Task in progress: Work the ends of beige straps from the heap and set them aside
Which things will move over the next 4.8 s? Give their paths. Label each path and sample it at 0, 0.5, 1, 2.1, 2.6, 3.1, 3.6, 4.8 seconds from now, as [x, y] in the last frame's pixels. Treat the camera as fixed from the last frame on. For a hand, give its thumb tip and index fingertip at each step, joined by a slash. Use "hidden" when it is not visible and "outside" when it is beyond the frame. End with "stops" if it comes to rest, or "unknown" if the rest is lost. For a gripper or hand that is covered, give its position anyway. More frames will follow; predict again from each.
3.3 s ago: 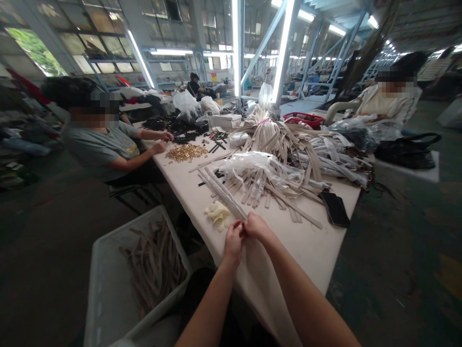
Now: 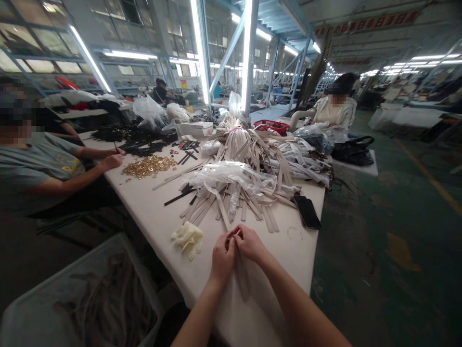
beige strap: [227, 226] [224, 227] [225, 236] [231, 265] [231, 265] [231, 265] [231, 265] [236, 249]
clear plastic sleeve: hidden [244, 188] [229, 208] [221, 223] [226, 221] [218, 220] [216, 225] [217, 224]
left hand: [233, 241]/[235, 232] [230, 238]/[233, 232] [230, 240]/[232, 235] [231, 241]/[232, 240] [230, 240]/[230, 238] [233, 245]/[232, 243] [222, 244]/[220, 242] [217, 239]/[216, 241]
right hand: [238, 232]/[236, 232] [249, 192]/[251, 194] [237, 232]/[244, 235] [234, 246]/[234, 251] [231, 251]/[234, 252] [233, 248]/[233, 252] [236, 246]/[236, 248] [237, 259]/[236, 259]

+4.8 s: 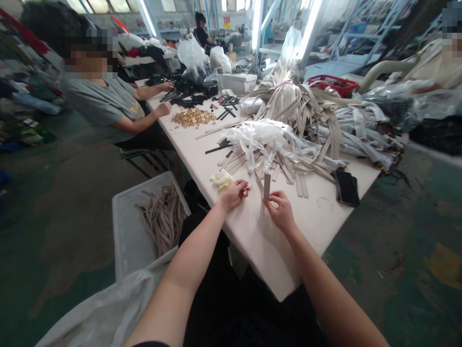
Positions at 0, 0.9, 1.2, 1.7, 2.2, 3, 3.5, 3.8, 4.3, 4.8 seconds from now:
beige strap: [265, 194] [266, 189] [265, 189] [258, 186] [257, 185] [260, 192] [260, 189] [262, 189] [263, 195] [254, 180]
left hand: [249, 182]/[247, 185] [259, 188]/[259, 191] [257, 187]/[257, 190] [248, 179]/[248, 182] [251, 179]/[251, 183] [260, 192]/[258, 197] [262, 189]/[259, 194] [265, 191]/[261, 197] [261, 186]/[265, 189] [265, 187]/[269, 193]
right hand: [265, 201]/[263, 201] [259, 189]/[258, 195] [260, 187]/[258, 194] [261, 193]/[256, 201] [258, 193]/[253, 202] [262, 199]/[258, 207] [263, 198]/[259, 204] [264, 199]/[260, 205] [268, 207]/[264, 213] [271, 210]/[265, 216]

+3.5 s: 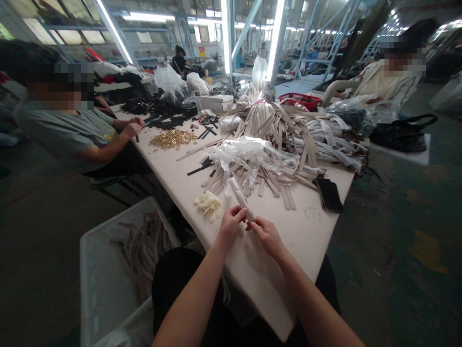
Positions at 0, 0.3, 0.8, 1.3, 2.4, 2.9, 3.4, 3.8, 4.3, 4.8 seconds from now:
beige strap: [247, 212] [248, 212] [250, 218] [239, 204] [254, 209] [255, 214] [258, 208] [247, 190] [237, 193] [245, 197]
clear plastic sleeve: [233, 188] [237, 193] [235, 189] [229, 191] [241, 186] [242, 186] [241, 183] [222, 137] [218, 165] [232, 175]
left hand: [248, 212]/[247, 217] [251, 214]/[249, 221] [247, 210]/[252, 212] [250, 212]/[255, 217] [255, 206]/[260, 212] [252, 204]/[259, 204] [267, 209]/[270, 213] [240, 159]/[243, 157] [204, 140]/[209, 142] [209, 145]/[206, 144]
right hand: [251, 222]/[247, 229] [252, 223]/[249, 229] [258, 232]/[254, 238] [260, 235]/[256, 242] [257, 220]/[253, 226] [259, 223]/[255, 230] unknown

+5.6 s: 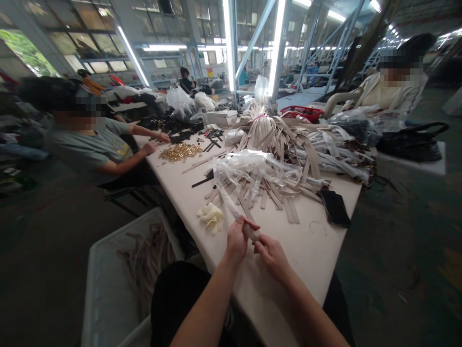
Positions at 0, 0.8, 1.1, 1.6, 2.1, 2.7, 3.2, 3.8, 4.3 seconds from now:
beige strap: [245, 227] [246, 229] [250, 231] [246, 225] [251, 227] [251, 228] [253, 225] [245, 226] [241, 213]
clear plastic sleeve: [229, 201] [226, 200] [228, 201] [221, 196] [228, 197] stops
left hand: [245, 218]/[249, 224] [242, 217]/[246, 224] [244, 216]/[249, 223] [242, 213]/[248, 220] [249, 217]/[253, 226] [252, 221]/[257, 230] [254, 221]/[257, 231] [246, 217]/[250, 225] [255, 224]/[259, 232]
right hand: [257, 241]/[255, 251] [257, 242]/[255, 249] [256, 239]/[255, 248] [255, 240]/[254, 250] [258, 238]/[253, 245] [259, 238]/[255, 244] [259, 237]/[255, 239] [255, 244]/[257, 254] [258, 236]/[254, 237]

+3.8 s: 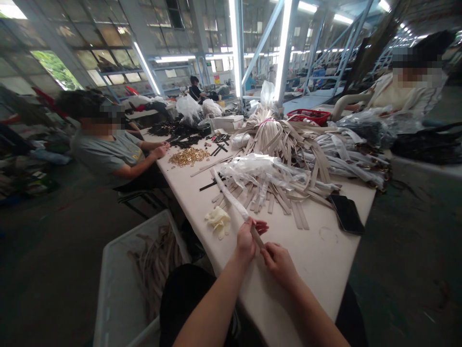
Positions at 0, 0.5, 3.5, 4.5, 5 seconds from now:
beige strap: [253, 229] [248, 216] hidden hidden hidden
beige strap: hidden hidden hidden [273, 192] [256, 217]
left hand: [254, 221]/[258, 228] [263, 228]/[267, 236] [147, 275]/[146, 274] [256, 219]/[260, 219] [256, 219]/[258, 226]
right hand: [263, 248]/[266, 258] [266, 240]/[262, 241] [257, 256]/[259, 253] [275, 200]/[275, 202] [262, 249]/[260, 250]

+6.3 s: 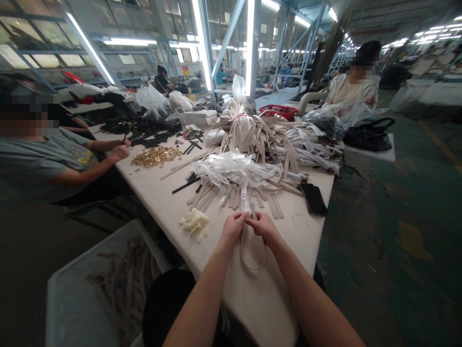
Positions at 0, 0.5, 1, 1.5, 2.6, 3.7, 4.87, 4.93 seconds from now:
beige strap: [253, 269] [249, 277] [248, 277] [247, 280] stops
clear plastic sleeve: [245, 198] [239, 203] [237, 202] [238, 205] [238, 206] [241, 205] [236, 206] [235, 206]
left hand: [247, 214]/[248, 219] [245, 219]/[244, 226] [243, 221]/[244, 224] [243, 222]/[245, 226] [245, 223]/[246, 224] [245, 221]/[251, 224] [242, 220]/[243, 227] [240, 219]/[241, 225]
right hand: [244, 220]/[247, 222] [246, 223]/[247, 228] [244, 223]/[245, 226] [245, 223]/[245, 228] [248, 228]/[248, 230] [248, 225]/[250, 233] [254, 221]/[248, 231] [255, 223]/[248, 232]

